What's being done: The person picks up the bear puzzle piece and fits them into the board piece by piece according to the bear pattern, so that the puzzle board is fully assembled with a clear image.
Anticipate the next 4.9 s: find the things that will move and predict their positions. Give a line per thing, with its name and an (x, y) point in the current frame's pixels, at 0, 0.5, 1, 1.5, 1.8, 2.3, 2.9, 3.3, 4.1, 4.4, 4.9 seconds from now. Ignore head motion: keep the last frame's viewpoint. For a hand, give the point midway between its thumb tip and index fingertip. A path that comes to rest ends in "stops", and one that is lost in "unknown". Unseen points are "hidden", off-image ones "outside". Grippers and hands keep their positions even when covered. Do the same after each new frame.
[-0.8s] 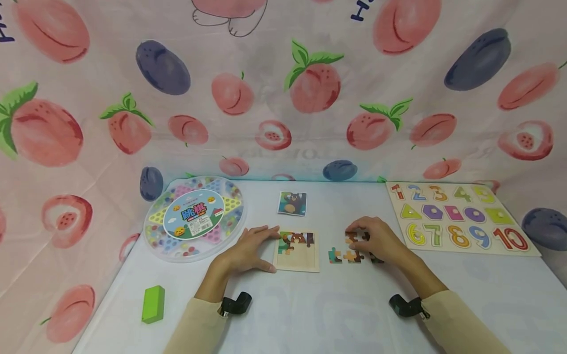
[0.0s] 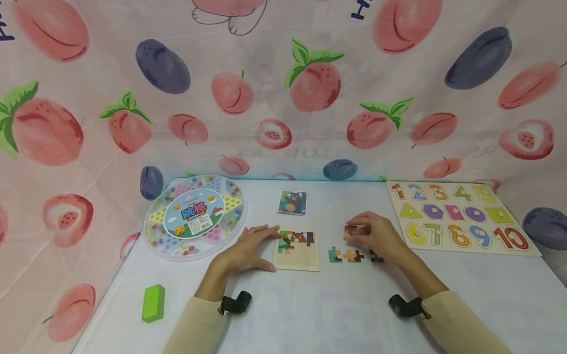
brown bear torso puzzle piece: (351, 232) (341, 232) (324, 234) (305, 240) (300, 243) (297, 246) stops
right hand: (349, 232) (340, 232) (323, 234) (304, 238) (298, 244) (293, 248) (294, 250) (294, 251) (296, 248) (310, 234) (360, 223)

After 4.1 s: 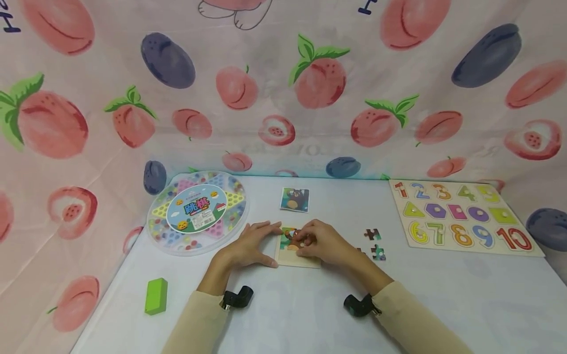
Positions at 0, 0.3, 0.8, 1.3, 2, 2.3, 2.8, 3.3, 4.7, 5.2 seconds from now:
dark brown and green edge puzzle piece: (373, 234) (373, 234) (373, 234) (373, 234) (373, 235) (373, 235) (369, 227) (356, 232) (313, 240) (311, 244)
right hand: (298, 245) (313, 231) (362, 221) (372, 232) (374, 235) (375, 239) (369, 231) (354, 234) (309, 242) (308, 246)

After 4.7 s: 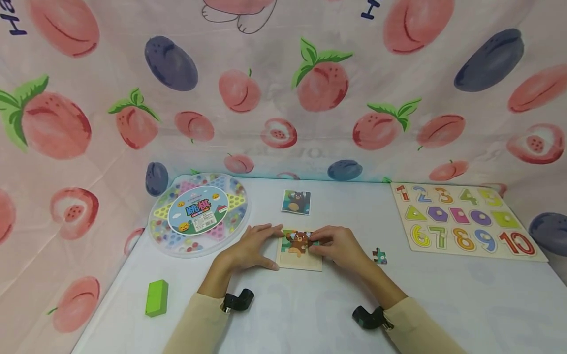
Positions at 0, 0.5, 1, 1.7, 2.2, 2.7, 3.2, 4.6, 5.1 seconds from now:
teal and orange corner puzzle piece: (338, 256) (338, 256) (338, 256) (338, 256) (338, 256) (338, 256) (338, 256) (337, 251) (329, 247)
right hand: (310, 244) (309, 248) (310, 251) (312, 250) (312, 250) (317, 249) (340, 247) (337, 251) (329, 249)

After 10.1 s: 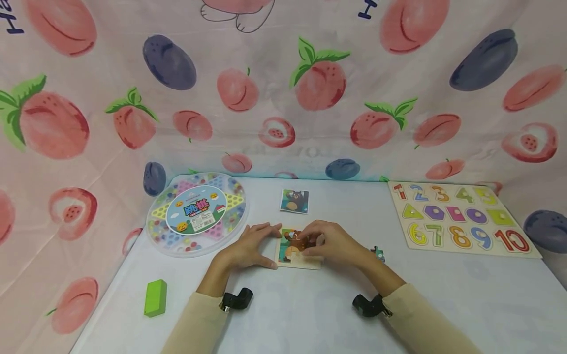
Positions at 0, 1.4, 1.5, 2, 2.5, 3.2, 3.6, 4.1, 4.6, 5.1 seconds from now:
orange and brown bear belly puzzle piece: hidden (355, 255) (355, 254) (354, 243) (338, 245) (306, 250) (299, 253) stops
right hand: (302, 246) (357, 256) (357, 256) (355, 246) (340, 247) (307, 250) (301, 253) (297, 257) stops

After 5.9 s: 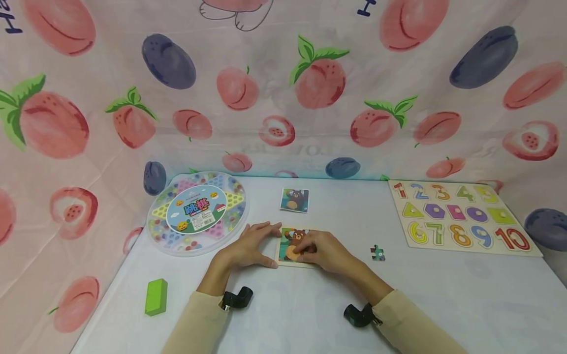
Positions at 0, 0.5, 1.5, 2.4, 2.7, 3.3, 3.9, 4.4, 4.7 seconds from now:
green and dark corner puzzle piece: (377, 253) (377, 253) (377, 253) (379, 253) (378, 252) (370, 247) (348, 241) (319, 250) (312, 255)
right hand: (297, 256) (301, 253) (371, 243) (375, 252) (375, 252) (367, 247) (346, 243) (317, 252) (310, 257)

